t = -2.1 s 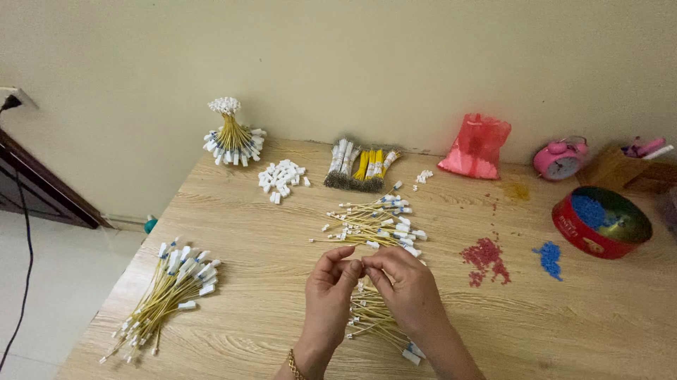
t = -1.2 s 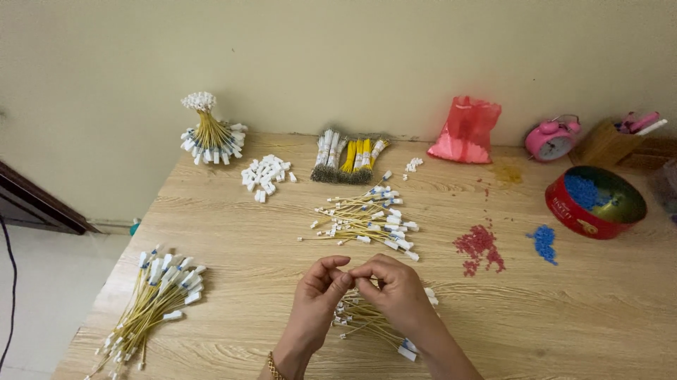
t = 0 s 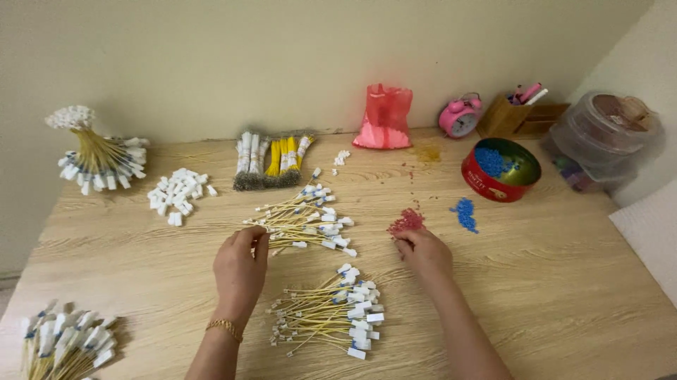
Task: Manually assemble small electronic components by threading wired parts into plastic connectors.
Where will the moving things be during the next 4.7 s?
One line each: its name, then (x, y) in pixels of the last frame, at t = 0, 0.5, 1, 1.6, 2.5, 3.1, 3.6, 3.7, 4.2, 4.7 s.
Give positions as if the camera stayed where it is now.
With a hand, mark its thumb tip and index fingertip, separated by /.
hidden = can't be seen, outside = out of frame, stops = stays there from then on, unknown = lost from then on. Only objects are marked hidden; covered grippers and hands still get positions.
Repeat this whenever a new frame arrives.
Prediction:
yellow wire with white connectors: (296, 233) (301, 272) (306, 273) (309, 278) (314, 286) (329, 285) hidden hidden hidden hidden
yellow wire with white connectors: hidden hidden hidden hidden hidden hidden hidden (285, 229) (280, 230) (301, 259)
left hand: (265, 236)/(263, 234) (255, 274)/(260, 266) (277, 276)/(281, 265) (278, 280)/(275, 264) (285, 290)/(282, 268) (281, 292)/(282, 272) (244, 232)/(249, 220) (246, 229)/(250, 223) (236, 230)/(237, 228) (257, 262)/(258, 250)
right hand: (397, 241)/(400, 236) (386, 235)/(390, 232) (316, 271)/(309, 272) (301, 278)/(295, 270) (295, 293)/(292, 287) (291, 293)/(286, 290) (375, 267)/(374, 257) (407, 259)/(413, 250) (392, 234)/(394, 231) (379, 229)/(382, 229)

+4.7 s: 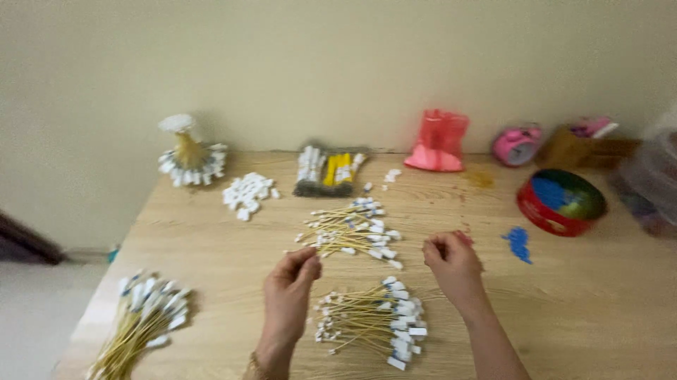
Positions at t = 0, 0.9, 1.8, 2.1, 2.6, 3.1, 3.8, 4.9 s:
yellow wire with white connectors: (351, 264) (373, 268) (368, 299) (363, 296) hidden hidden hidden hidden
yellow wire with white connectors: hidden hidden hidden hidden hidden (338, 220) (317, 259) (351, 247)
left hand: (312, 261)/(313, 251) (332, 281)/(337, 271) (331, 289)/(328, 267) (333, 289)/(331, 269) (317, 218)/(315, 209) (311, 213)/(309, 213) (294, 259)/(294, 249) (312, 270)/(306, 253)
right hand: (426, 247)/(428, 247) (345, 277)/(347, 272) (352, 293)/(345, 294) (346, 290)/(341, 287) (400, 271)/(398, 264) (432, 256)/(436, 254) (433, 237)/(433, 232) (340, 271)/(332, 262)

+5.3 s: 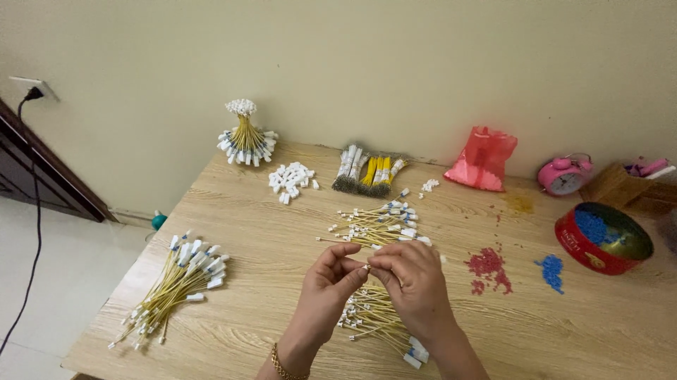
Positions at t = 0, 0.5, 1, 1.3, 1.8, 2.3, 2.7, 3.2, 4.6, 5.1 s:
yellow wire with white connectors: (402, 261) (392, 285) (411, 323) (410, 326) hidden hidden hidden hidden hidden hidden
yellow wire with white connectors: hidden hidden hidden hidden hidden (387, 219) (385, 217) (381, 217) (400, 291) (398, 294)
left hand: (362, 270)/(359, 250) (364, 281)/(364, 259) (384, 325)/(392, 294) (376, 324)/(387, 300) (347, 221)/(351, 220) (362, 217)/(362, 216) (361, 208)/(361, 209) (354, 221)/(354, 215) (372, 283)/(372, 266) (375, 285)/(377, 268)
right hand: (372, 270)/(374, 261) (376, 283)/(377, 278) (416, 334)/(408, 320) (403, 341)/(396, 323) (439, 282)/(436, 278) (495, 279)/(499, 276) (468, 262)/(473, 267) (464, 268)/(465, 269) (384, 291)/(382, 283) (384, 292)/(384, 286)

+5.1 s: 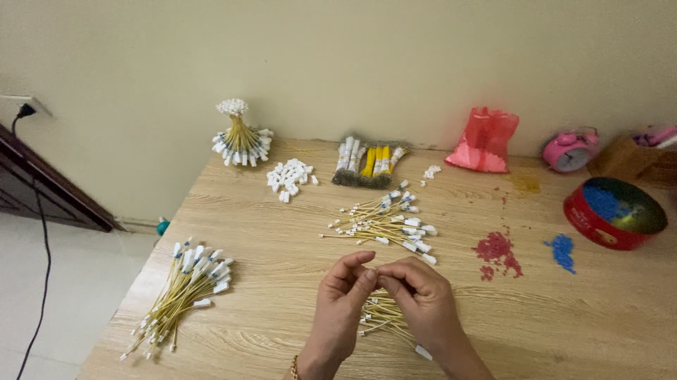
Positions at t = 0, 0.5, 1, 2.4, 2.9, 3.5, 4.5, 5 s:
yellow wire with white connectors: hidden hidden (378, 208) (377, 215) (399, 248) (392, 262) (395, 263) (404, 277)
left hand: (372, 274)/(373, 256) (372, 293)/(373, 279) (350, 210)/(349, 204) (345, 203)/(342, 200) (361, 260)/(364, 251) (362, 268)/(356, 249) (360, 270)/(355, 254) (371, 275)/(365, 255)
right hand: (381, 280)/(381, 273) (385, 295)/(382, 290) (396, 281)/(390, 274) (499, 256)/(495, 253) (402, 262)/(395, 255) (389, 270)/(382, 262) (392, 269)/(387, 260) (386, 276)/(388, 267)

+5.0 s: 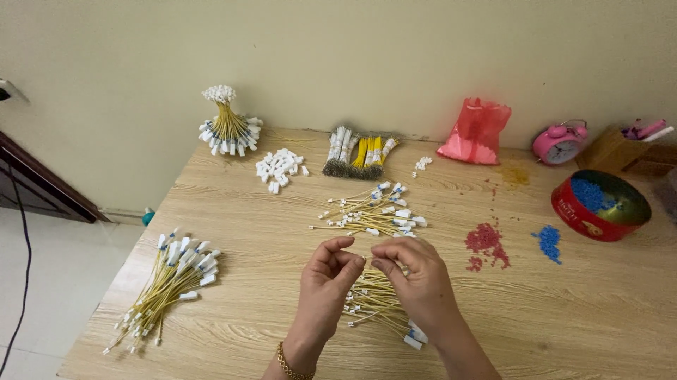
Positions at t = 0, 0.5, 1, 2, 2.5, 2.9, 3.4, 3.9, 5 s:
yellow wire with white connectors: (391, 263) (399, 275) (395, 279) hidden hidden hidden hidden hidden hidden
yellow wire with white connectors: hidden hidden hidden (358, 201) (342, 204) (374, 223) (407, 232) (403, 254) (396, 273)
left hand: (358, 261)/(354, 242) (364, 266)/(363, 246) (362, 271)/(361, 241) (332, 202)/(330, 199) (320, 209)/(317, 205) (340, 226)/(338, 221) (367, 240)/(371, 233) (365, 253)/(362, 242) (361, 266)/(361, 255)
right hand: (374, 261)/(375, 252) (374, 272)/(372, 264) (379, 277)/(372, 272) (527, 249)/(529, 246) (454, 199)/(457, 198) (445, 200)/(447, 206) (395, 246)/(392, 234) (379, 256)/(377, 248) (381, 266)/(376, 262)

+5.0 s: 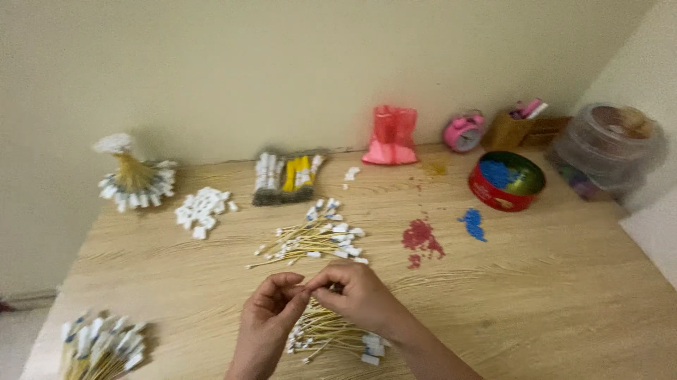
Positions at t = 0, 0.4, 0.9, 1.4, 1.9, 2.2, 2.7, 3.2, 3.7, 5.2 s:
yellow wire with white connectors: hidden hidden hidden (304, 235) (300, 237) (301, 240) (317, 242) (334, 253) (331, 279) (330, 293)
left hand: (302, 294)/(301, 282) (282, 315)/(278, 308) (267, 250)/(262, 242) (275, 244)/(270, 237) (273, 258)/(268, 252) (272, 258)/(267, 255) (277, 255)/(277, 246) (292, 278)/(296, 267) (294, 286)/(291, 270) (296, 294)/(293, 273)
right hand: (318, 290)/(313, 287) (416, 193)/(416, 189) (421, 187)/(431, 191) (378, 220)/(376, 223) (355, 265)/(351, 261) (351, 271)/(347, 267) (322, 262)/(317, 256) (305, 278)/(306, 270) (307, 288)/(306, 284) (311, 297)/(303, 294)

